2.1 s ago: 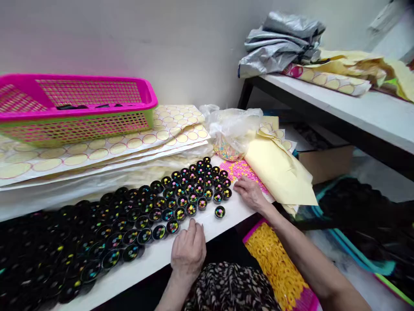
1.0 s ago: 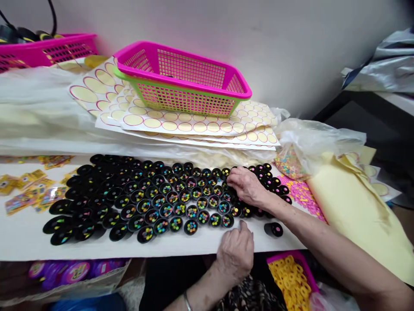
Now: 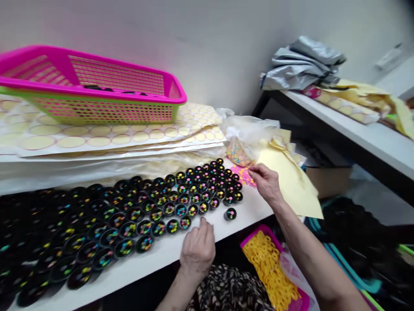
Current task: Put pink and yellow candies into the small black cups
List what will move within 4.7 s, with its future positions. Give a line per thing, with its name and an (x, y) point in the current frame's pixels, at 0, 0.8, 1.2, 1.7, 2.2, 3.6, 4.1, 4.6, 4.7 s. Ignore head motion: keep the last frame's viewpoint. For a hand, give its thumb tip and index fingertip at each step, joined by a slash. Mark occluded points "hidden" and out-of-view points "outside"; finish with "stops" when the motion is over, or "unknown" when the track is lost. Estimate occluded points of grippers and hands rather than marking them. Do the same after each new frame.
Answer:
pinch of pink and yellow candies: hidden hidden (249, 194) (254, 200) (253, 198) (182, 200) hidden hidden hidden
right hand: (251, 173)/(248, 173) (246, 185)/(243, 189) (252, 195)/(248, 198) (255, 201)/(255, 200) (253, 197)/(253, 200) (184, 202)/(186, 207) (271, 195)/(268, 194) (259, 192)/(254, 191) (253, 189)/(249, 190)

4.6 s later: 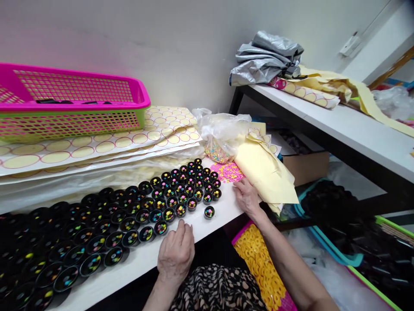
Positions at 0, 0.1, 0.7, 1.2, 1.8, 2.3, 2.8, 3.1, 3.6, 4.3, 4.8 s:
pinch of pink and yellow candies: hidden hidden (226, 190) (227, 193) (152, 222) (151, 223) hidden hidden hidden hidden hidden
left hand: (190, 232)/(190, 226) (189, 232)/(189, 226) (190, 233)/(189, 227) (190, 237)/(188, 230) (187, 243)/(190, 240) (185, 244)/(190, 241) (188, 235)/(187, 229) stops
right hand: (236, 188)/(232, 188) (230, 185)/(227, 187) (227, 190)/(227, 193) (228, 193)/(226, 195) (150, 223)/(151, 228) (152, 221)/(155, 227) (187, 194)/(184, 195) (221, 193)/(220, 195) (236, 186)/(232, 186) (228, 191)/(228, 195) (229, 189)/(228, 192)

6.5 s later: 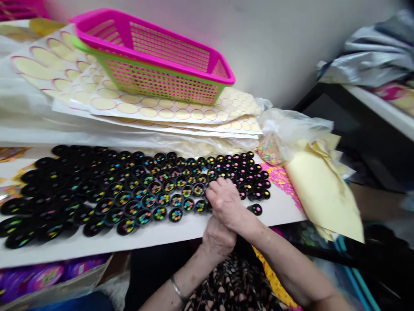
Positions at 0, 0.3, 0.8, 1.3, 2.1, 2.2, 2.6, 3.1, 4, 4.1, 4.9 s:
pinch of pink and yellow candies: hidden hidden hidden hidden hidden hidden (290, 199) (284, 204) (265, 209) (245, 214) (214, 205)
right hand: (210, 196)/(209, 200) (238, 191)/(233, 191) (303, 209)/(300, 208) (296, 201)/(295, 198) (301, 200)/(296, 193) (303, 200)/(298, 195) (293, 201)/(288, 203) (287, 204)/(286, 208) (269, 210)/(264, 210) (251, 216)/(243, 216) (219, 210)/(213, 213)

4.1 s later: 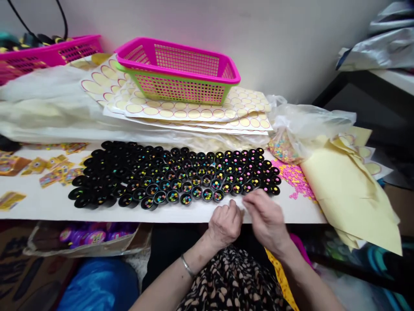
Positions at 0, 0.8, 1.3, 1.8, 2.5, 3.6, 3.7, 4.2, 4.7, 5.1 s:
pinch of pink and yellow candies: (244, 200) (218, 194) hidden hidden hidden hidden hidden hidden hidden hidden
pinch of pink and yellow candies: hidden hidden hidden hidden (283, 194) (250, 193) (220, 197) (206, 193) hidden hidden
right hand: (249, 203)/(242, 202) (222, 198)/(217, 201) (256, 199)/(247, 196) (295, 196)/(290, 196) (285, 195)/(279, 196) (255, 195)/(251, 194) (225, 197)/(221, 199) (216, 198)/(209, 188) (224, 193)/(219, 194) (308, 200)/(304, 198)

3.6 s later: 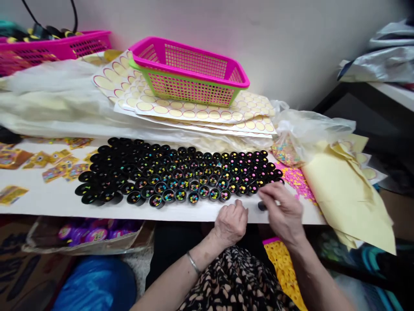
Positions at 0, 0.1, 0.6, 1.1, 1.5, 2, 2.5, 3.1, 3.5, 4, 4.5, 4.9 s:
pinch of pink and yellow candies: (259, 193) (231, 195) (215, 192) hidden hidden hidden hidden hidden hidden hidden hidden hidden
pinch of pink and yellow candies: hidden hidden hidden hidden hidden hidden (292, 199) (216, 177) (213, 180) (212, 176) hidden hidden
left hand: (245, 215)/(245, 210) (245, 213)/(246, 209) (239, 205)/(245, 200) unknown
right hand: (265, 195)/(260, 193) (236, 196)/(231, 198) (224, 197)/(217, 188) (234, 192)/(229, 193) (311, 201)/(306, 199) (303, 196)/(298, 198) (296, 199)/(292, 201) (217, 177)/(215, 180) (214, 179)/(212, 183) (215, 178)/(215, 182) (217, 177)/(217, 178) (306, 189)/(300, 188)

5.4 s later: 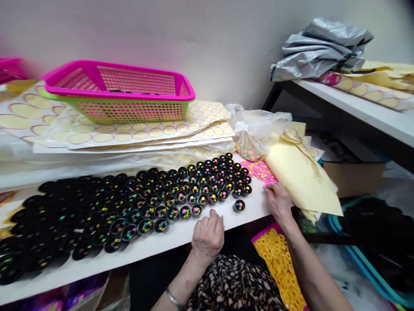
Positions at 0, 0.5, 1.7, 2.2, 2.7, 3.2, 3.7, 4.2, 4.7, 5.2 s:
pinch of pink and yellow candies: (265, 187) (188, 183) (181, 186) (184, 183) (184, 184) (184, 187) (183, 185) hidden hidden hidden
right hand: (265, 187)/(264, 190) (191, 183)/(190, 188) (181, 186)/(183, 190) (184, 184)/(187, 187) (185, 186)/(188, 190) (184, 188)/(185, 191) (184, 186)/(185, 188) (184, 185)/(187, 188) (259, 181)/(255, 183) (261, 188)/(259, 191)

